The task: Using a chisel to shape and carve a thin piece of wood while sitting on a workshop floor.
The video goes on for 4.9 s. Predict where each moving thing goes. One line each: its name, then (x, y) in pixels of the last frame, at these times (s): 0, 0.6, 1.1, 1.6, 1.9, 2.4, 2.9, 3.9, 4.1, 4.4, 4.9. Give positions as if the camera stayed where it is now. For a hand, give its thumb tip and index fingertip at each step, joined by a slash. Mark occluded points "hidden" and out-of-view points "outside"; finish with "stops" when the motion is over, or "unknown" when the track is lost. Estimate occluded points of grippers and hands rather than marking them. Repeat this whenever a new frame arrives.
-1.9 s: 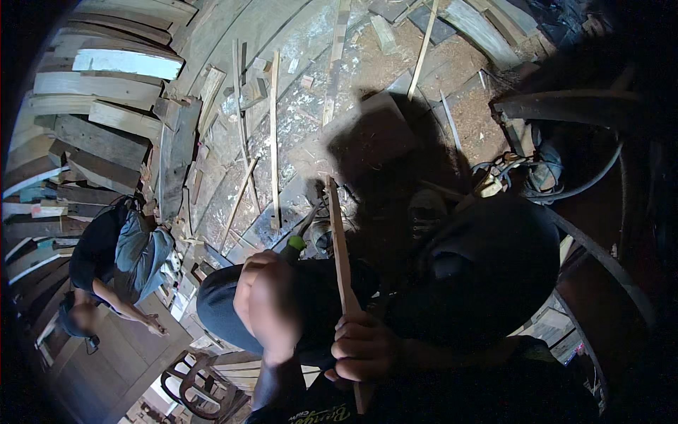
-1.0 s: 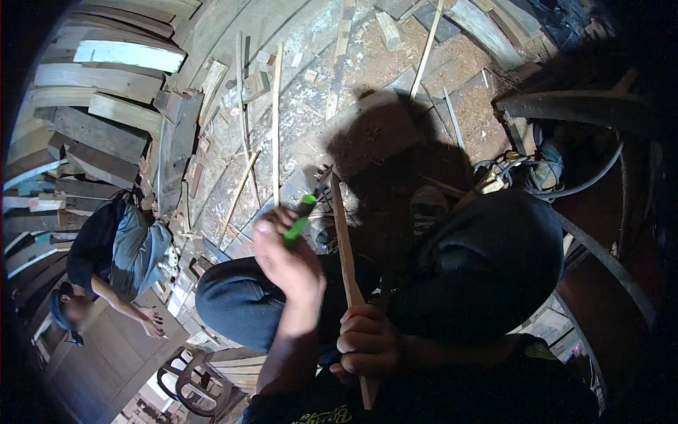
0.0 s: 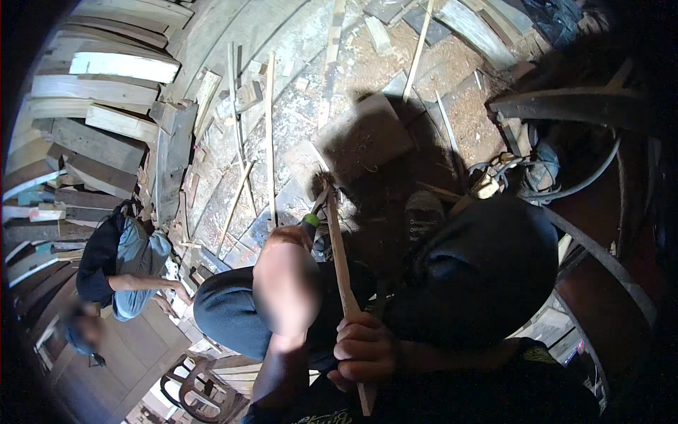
thin carved wooden strip: (345, 291) (342, 290) (348, 287) (391, 230) outside (119, 89) (144, 195) (185, 108) (149, 105) (119, 155) (100, 199)
green-handled chisel: (310, 219) (309, 216) (311, 215) (101, 262) (86, 261) (172, 222) (151, 231) (166, 238) (177, 243) (159, 222) (126, 250)
left hand: (292, 234)/(309, 241) (289, 239)/(304, 249) (290, 227)/(305, 239) (56, 298)/(77, 292) (54, 257)/(63, 236) (89, 176)/(102, 172) (91, 187)/(106, 192) (98, 186)/(111, 179) (121, 175)/(139, 169) (152, 200)/(175, 193) (99, 240)/(115, 203)

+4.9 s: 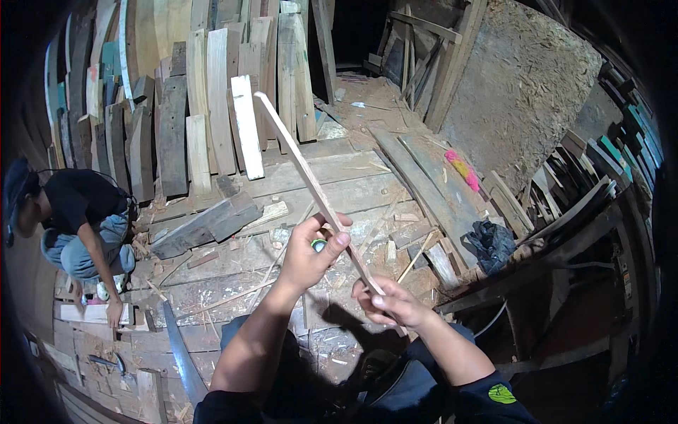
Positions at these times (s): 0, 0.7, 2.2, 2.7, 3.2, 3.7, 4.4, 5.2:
thin carved wooden strip: (333, 219) (322, 212) (389, 224) (421, 254) (425, 263) (426, 254) (434, 252) (438, 256)
green-handled chisel: (318, 247) (313, 241) (339, 263) (348, 278) (348, 279) (324, 264) (320, 267) (321, 260)
left hand: (352, 234)/(349, 232) (332, 217)/(338, 241) (367, 266)/(365, 265) (379, 288)/(377, 287) (376, 289)/(373, 289) (356, 265)/(343, 267) (348, 275)/(334, 278) (353, 259)/(345, 263)
right hand: (371, 297)/(358, 293) (372, 299)/(364, 291) (408, 247)/(394, 233) (454, 229)/(442, 212) (474, 227)/(463, 211) (479, 233)/(475, 224) stops

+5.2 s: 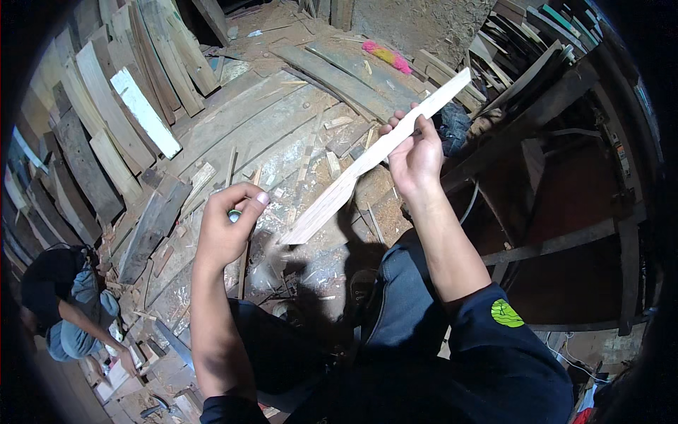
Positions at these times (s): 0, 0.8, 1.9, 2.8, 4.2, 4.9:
thin carved wooden strip: (375, 155) (322, 165) (334, 133) (314, 189) (335, 92) (339, 87)
green-handled chisel: (234, 216) (287, 228) (258, 199) (290, 255) (279, 189) (308, 207)
left hand: (267, 199)/(263, 207) (322, 228)/(327, 234) (264, 206)/(265, 188) (275, 263)/(273, 258) (261, 195)/(278, 161) (320, 210)/(297, 166)
right hand: (421, 114)/(412, 107) (358, 124)/(321, 121) (343, 146)/(324, 170) (299, 193)/(290, 190) (333, 156)/(332, 142) (335, 159)/(332, 143)

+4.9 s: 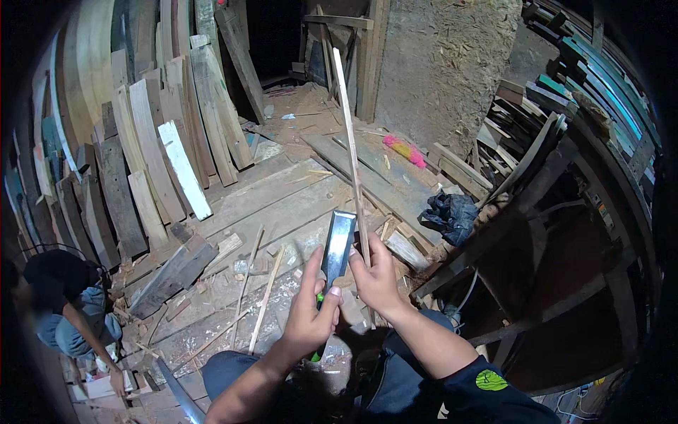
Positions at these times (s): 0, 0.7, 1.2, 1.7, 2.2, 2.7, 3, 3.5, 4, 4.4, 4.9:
thin carved wooden strip: (358, 193) (334, 203) (334, 222) (333, 228) (332, 236) (321, 243) (325, 236) (309, 256) (325, 240) (328, 240) (300, 255)
green-handled chisel: (326, 288) (322, 284) (313, 283) (315, 286) (312, 274) (298, 261) (304, 267) (286, 251) (302, 269) (312, 279) (272, 254)
left hand: (336, 291)/(320, 255) (324, 285)/(318, 247) (316, 281)/(305, 241) (312, 279)/(301, 241) (317, 275)/(306, 236) (302, 258)/(288, 221) (307, 264)/(294, 226) (295, 256)/(284, 222) (304, 268)/(293, 231) (314, 274)/(300, 238) (276, 249)/(259, 220)
right hand: (351, 252)/(349, 239) (336, 263)/(334, 253) (332, 265)/(330, 260) (327, 269)/(324, 264) (332, 271)/(328, 267) (325, 279)/(322, 276) (329, 272)/(328, 268) (321, 286)/(320, 280) (332, 278)/(332, 268) (331, 276)/(332, 268) (322, 297)/(322, 288)

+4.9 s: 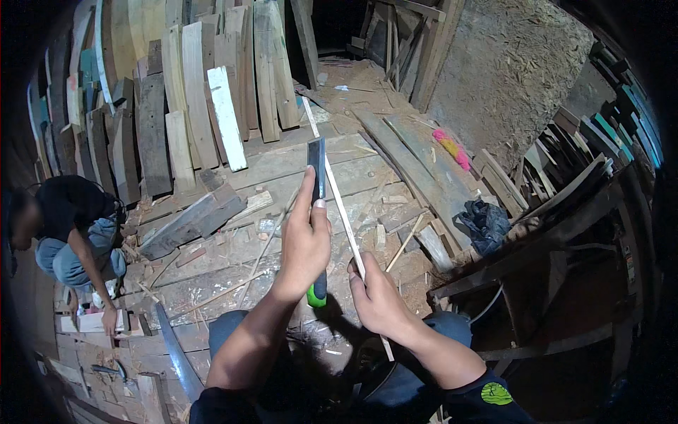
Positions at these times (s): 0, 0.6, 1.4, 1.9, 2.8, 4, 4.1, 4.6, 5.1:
thin carved wooden strip: (346, 225) (331, 237) (351, 223) (325, 236) (288, 210) (326, 214) (325, 212) (324, 214) (361, 193)
green-handled chisel: (318, 217) (302, 209) (323, 233) (289, 204) (222, 208) (223, 208) (222, 208) (239, 203) (304, 220)
left hand: (324, 213)/(312, 179) (306, 199)/(296, 167) (322, 218)/(312, 183) (293, 191)/(282, 165) (213, 183)/(208, 179) (232, 183)/(219, 172) (231, 184)/(217, 173) (232, 183)/(216, 170) (309, 215)/(291, 177)
right hand: (359, 273)/(360, 264) (349, 288)/(349, 278) (361, 275)/(361, 268) (346, 289)/(345, 283) (367, 258)/(375, 246) (398, 241)/(410, 237) (400, 242)/(410, 238) (375, 258)/(386, 253) (368, 243)/(378, 240)

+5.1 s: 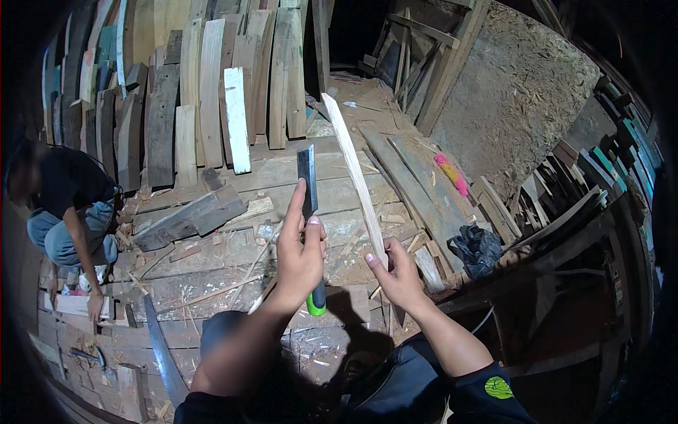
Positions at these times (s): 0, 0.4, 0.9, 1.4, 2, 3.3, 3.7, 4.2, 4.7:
thin carved wooden strip: (367, 207) (338, 218) (343, 217) (351, 220) (346, 226) (374, 220) (370, 223) (391, 209) (399, 208)
green-handled chisel: (311, 227) (306, 225) (310, 231) (325, 242) (316, 239) (351, 253) (347, 253) (366, 263) (368, 268)
left hand: (317, 223)/(303, 184) (312, 218)/(298, 182) (315, 222)/(300, 187) (324, 229)/(313, 195) (314, 222)/(303, 190) (357, 248)/(352, 214) (351, 245)/(346, 209) (371, 263)/(371, 228) (370, 265)/(374, 230)
right hand: (369, 256)/(379, 254) (353, 271)/(363, 266) (352, 271)/(364, 265) (357, 266)/(368, 263) (356, 273)/(367, 270) (378, 253)/(375, 260) (372, 257)/(367, 263) (388, 244)/(392, 243) (384, 248)/(391, 241)

